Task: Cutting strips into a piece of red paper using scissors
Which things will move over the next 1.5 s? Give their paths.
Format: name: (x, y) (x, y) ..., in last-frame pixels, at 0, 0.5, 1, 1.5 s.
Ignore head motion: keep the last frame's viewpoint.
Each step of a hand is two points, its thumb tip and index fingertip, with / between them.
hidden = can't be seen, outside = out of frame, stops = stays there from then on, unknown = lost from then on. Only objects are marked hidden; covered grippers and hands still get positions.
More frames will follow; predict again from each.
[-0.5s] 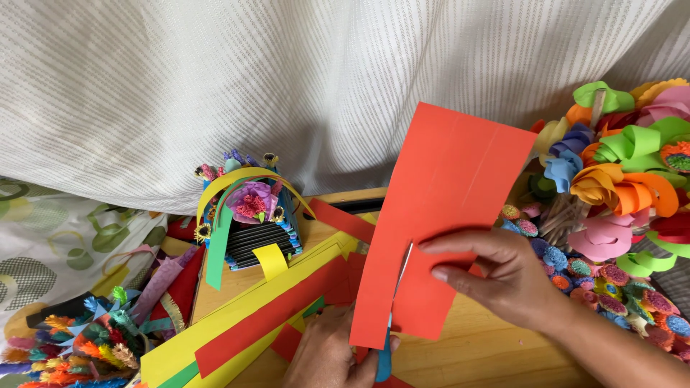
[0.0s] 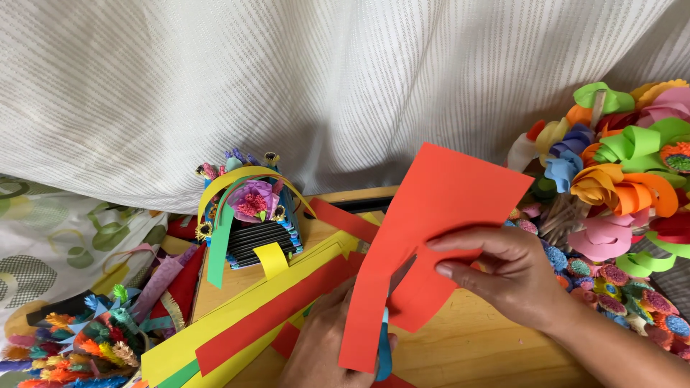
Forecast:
red paper sheet: (431, 232) (434, 231) (433, 233) (420, 250)
left hand: (392, 336)/(380, 315) (391, 335)/(384, 327) (393, 339)/(391, 327) (393, 340)/(389, 317)
right hand: (442, 271)/(434, 248) (443, 266)/(437, 246) (441, 269)/(434, 248) (430, 278)/(420, 260)

